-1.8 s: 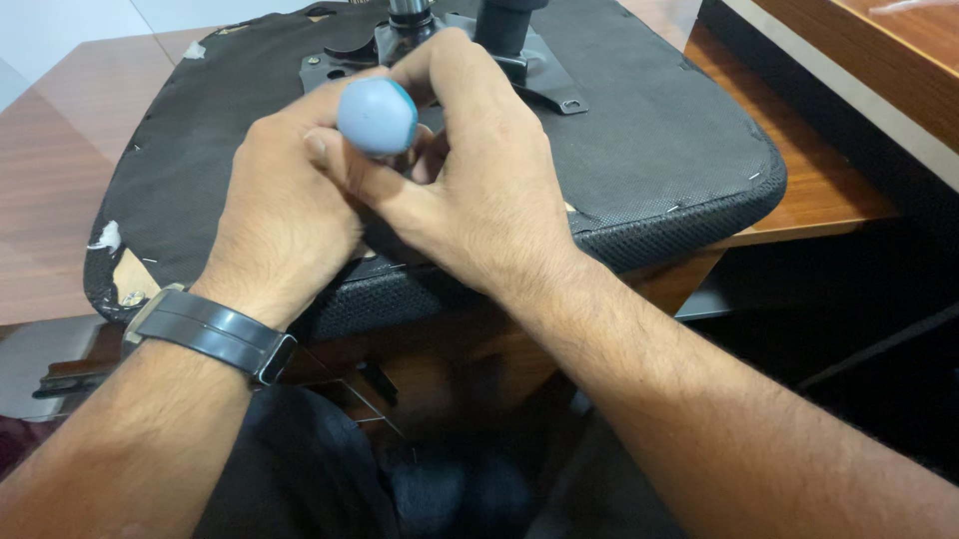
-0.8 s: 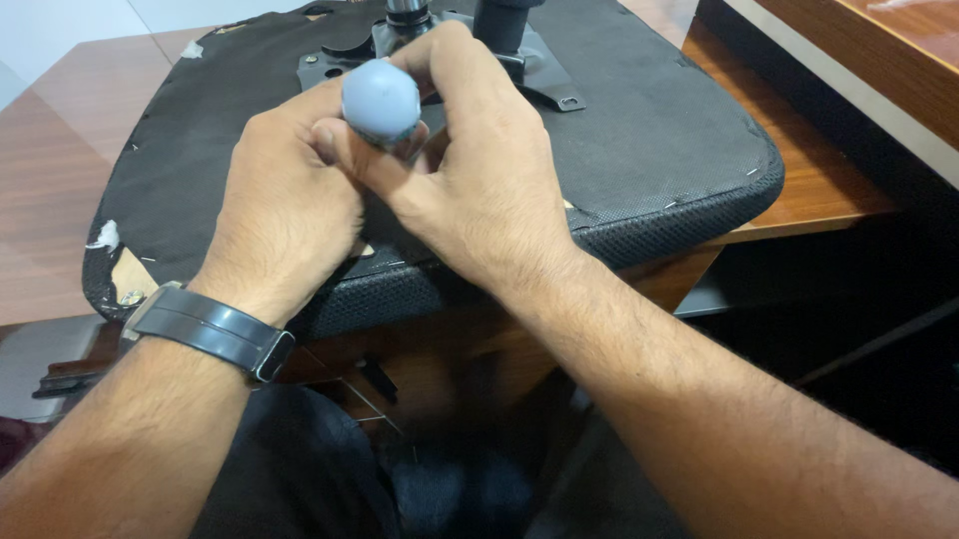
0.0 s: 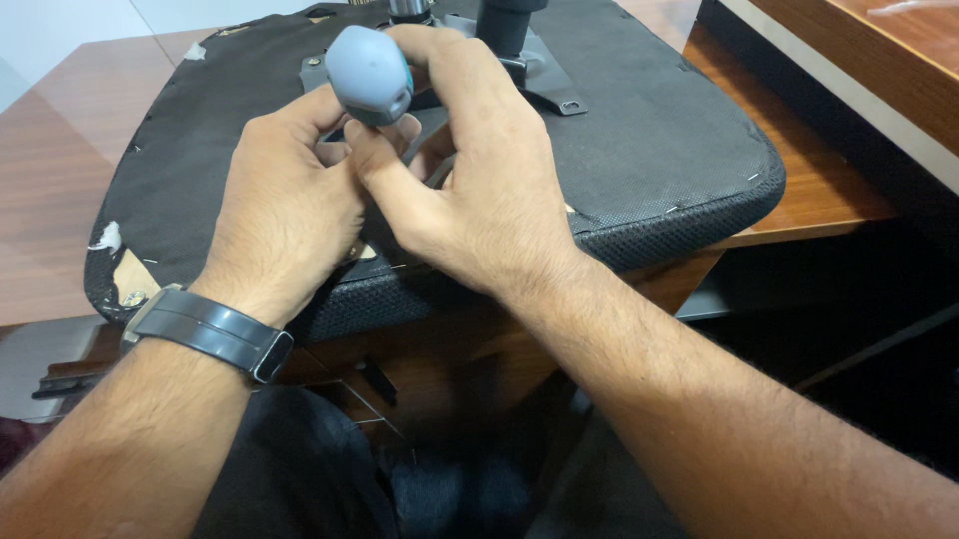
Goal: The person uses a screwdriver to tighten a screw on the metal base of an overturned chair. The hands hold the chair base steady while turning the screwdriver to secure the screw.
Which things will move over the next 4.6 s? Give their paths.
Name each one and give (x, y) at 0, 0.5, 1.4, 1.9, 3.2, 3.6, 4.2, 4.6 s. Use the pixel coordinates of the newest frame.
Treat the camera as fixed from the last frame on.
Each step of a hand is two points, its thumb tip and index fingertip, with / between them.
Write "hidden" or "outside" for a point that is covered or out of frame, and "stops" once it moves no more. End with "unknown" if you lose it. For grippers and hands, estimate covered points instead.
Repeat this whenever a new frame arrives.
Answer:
blue and teal screwdriver: (372, 78) (390, 77) (416, 79) (370, 91) (376, 109) (363, 100) stops
left hand: (394, 147)/(406, 132) (396, 145)/(404, 112) (403, 147)/(400, 51) (413, 139)/(413, 48) (417, 145)/(436, 74) (394, 145)/(414, 62) (392, 148)/(413, 128) (395, 151)/(410, 144)
right hand: (358, 136)/(388, 49) (348, 124)/(419, 79) (366, 112)/(437, 80) (345, 132)/(408, 64) (355, 153)/(415, 102) (340, 147)/(393, 74) (346, 143)/(389, 52) (330, 141)/(397, 68)

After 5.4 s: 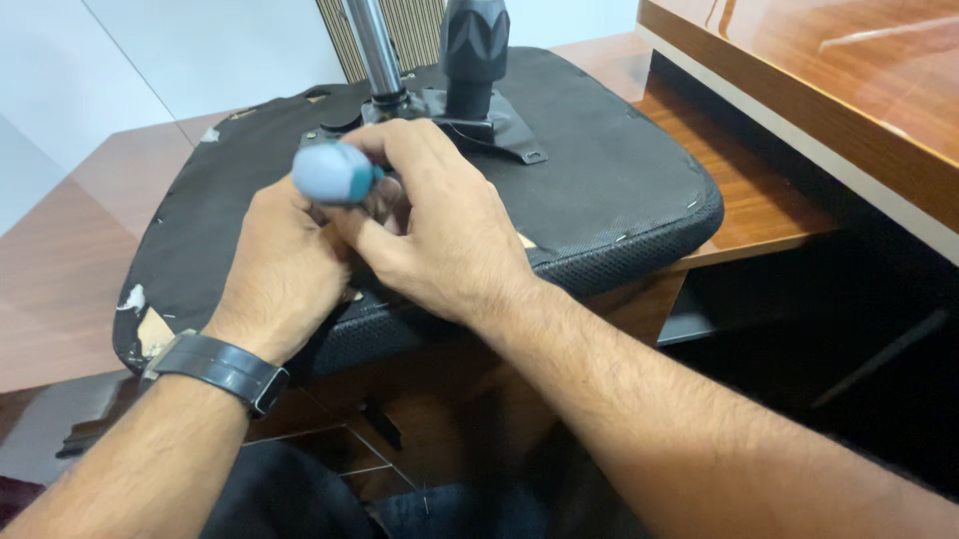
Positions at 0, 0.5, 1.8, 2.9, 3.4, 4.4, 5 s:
blue and teal screwdriver: (339, 174) (360, 189) (321, 179) (321, 183) (322, 178) (322, 177) (335, 186)
left hand: (369, 204)/(385, 195) (376, 205)/(382, 138) (356, 228)/(371, 210) (354, 223)/(367, 208) (358, 219)/(361, 213) (364, 223)/(366, 209) (373, 232)/(381, 200)
right hand: (331, 214)/(349, 144) (335, 221)/(385, 164) (313, 213)/(346, 143) (320, 215)/(346, 140) (329, 213)/(351, 145) (321, 223)/(336, 142) (327, 233)/(354, 147)

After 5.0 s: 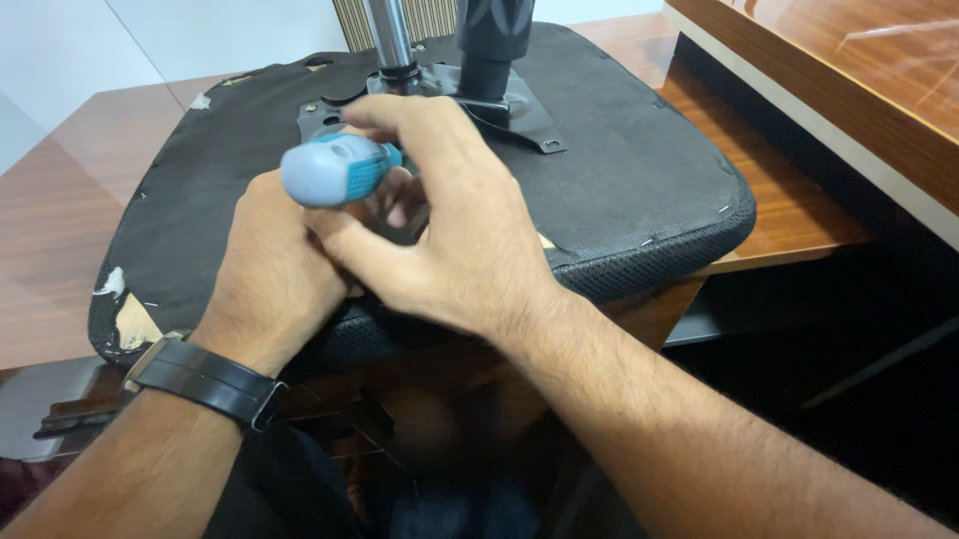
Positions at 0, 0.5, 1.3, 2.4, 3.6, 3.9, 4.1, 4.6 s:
blue and teal screwdriver: (342, 169) (325, 164) (341, 171) (323, 152) (346, 173) (341, 173) (327, 156) (332, 169)
left hand: (381, 221)/(390, 186) (381, 210)/(382, 194) (374, 207)/(389, 183) (377, 197)/(373, 201) (375, 211)/(373, 191) (368, 213)/(375, 195) (373, 209)/(376, 202) (377, 207)/(375, 208)
right hand: (332, 222)/(365, 127) (326, 208)/(350, 118) (328, 218)/(363, 130) (323, 199)/(349, 111) (335, 214)/(380, 127) (322, 214)/(363, 123) (321, 210)/(349, 113) (313, 215)/(357, 126)

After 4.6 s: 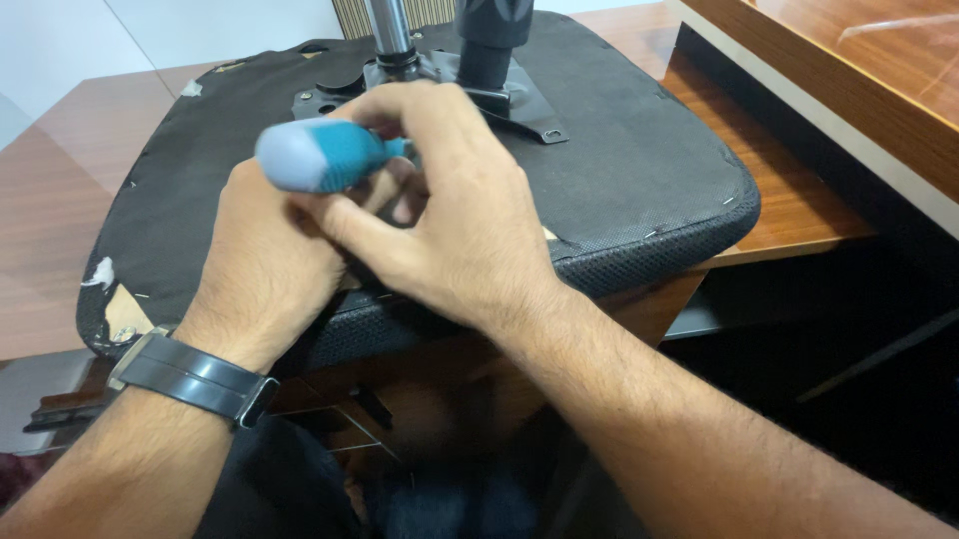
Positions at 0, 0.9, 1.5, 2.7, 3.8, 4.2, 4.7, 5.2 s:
blue and teal screwdriver: (330, 156) (332, 154) (343, 161) (346, 152) (339, 145) (333, 142) (383, 156) (353, 146)
left hand: (376, 195)/(373, 196) (375, 206)/(371, 190) (390, 193)/(386, 184) (405, 178)/(377, 104) (395, 182)/(391, 185) (393, 179)/(391, 196) (399, 196)/(411, 140) (391, 179)/(397, 167)
right hand: (310, 202)/(356, 111) (310, 205)/(351, 103) (314, 206)/(368, 118) (310, 196)/(380, 112) (311, 194)/(366, 96) (313, 195)/(361, 103) (327, 185)/(392, 112) (302, 189)/(375, 100)

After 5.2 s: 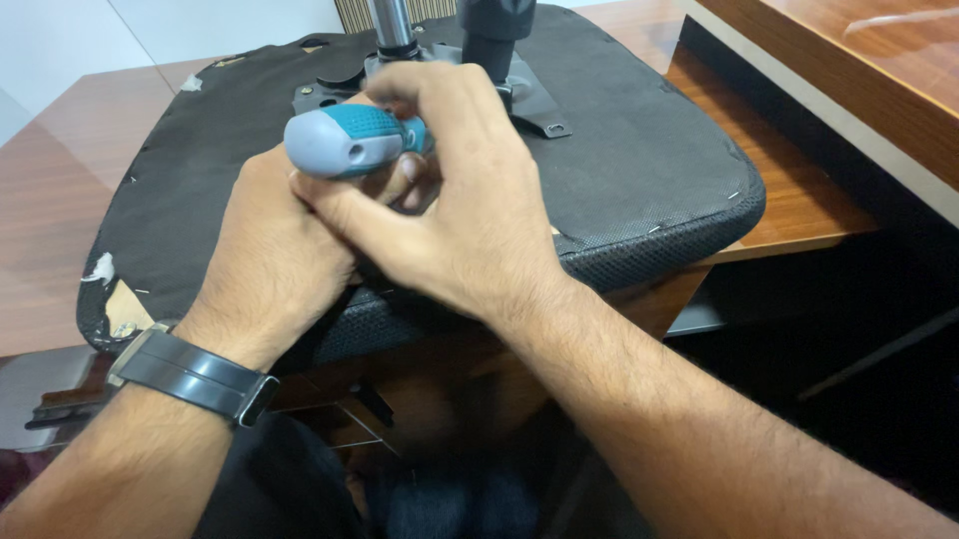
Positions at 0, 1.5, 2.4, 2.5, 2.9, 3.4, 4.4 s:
blue and teal screwdriver: (354, 139) (355, 139) (350, 151) (350, 155) (363, 144) (351, 136) (373, 142)
left hand: (392, 173)/(397, 162) (411, 166)/(389, 107) (395, 177)/(382, 177) (391, 178)/(380, 181) (399, 183)/(393, 164) (411, 167)/(391, 172) (429, 183)/(417, 108)
right hand: (302, 182)/(376, 93) (322, 191)/(399, 118) (352, 207)/(371, 101) (351, 209)/(371, 103) (332, 193)/(391, 107) (327, 186)/(377, 94) (319, 189)/(403, 107)

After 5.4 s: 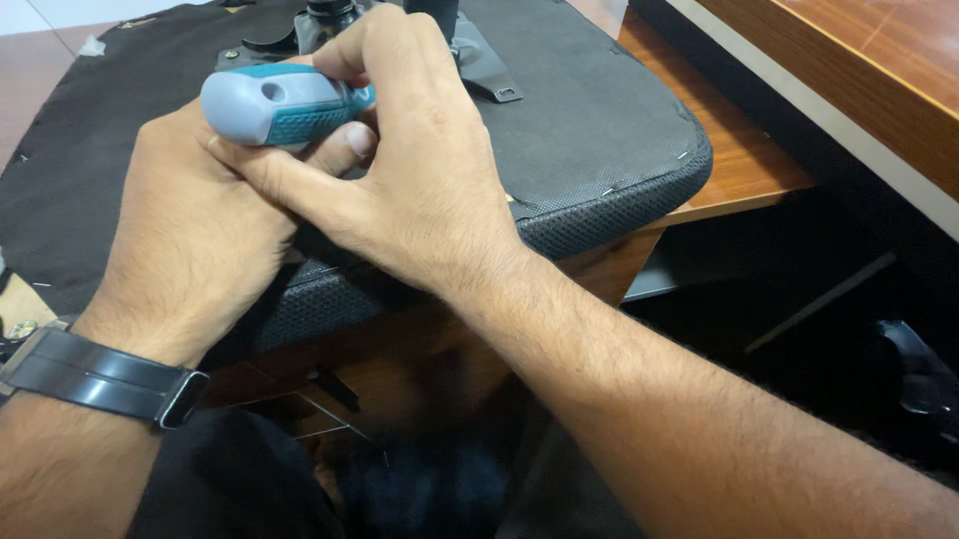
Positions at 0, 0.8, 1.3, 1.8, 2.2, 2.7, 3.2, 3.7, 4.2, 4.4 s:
blue and teal screwdriver: (285, 105) (262, 103) (279, 99) (270, 99) (267, 104) (283, 99) (296, 87) (285, 82) (338, 99) (392, 118)
left hand: (351, 141)/(330, 111) (338, 138)/(316, 142) (355, 141)/(319, 130) (358, 129)/(319, 41) (347, 137)/(328, 96) (351, 141)/(324, 143) (344, 130)/(336, 69) (348, 131)/(342, 95) (358, 157)/(357, 39) (370, 163)/(403, 21)
right hand: (260, 162)/(328, 79) (242, 167)/(283, 51) (243, 170)/(292, 65) (237, 150)/(303, 63) (230, 159)/(287, 65) (231, 154)/(318, 55) (237, 144)/(307, 24) (270, 149)/(295, 13) (297, 142)/(326, 11) (339, 153)/(396, 35)

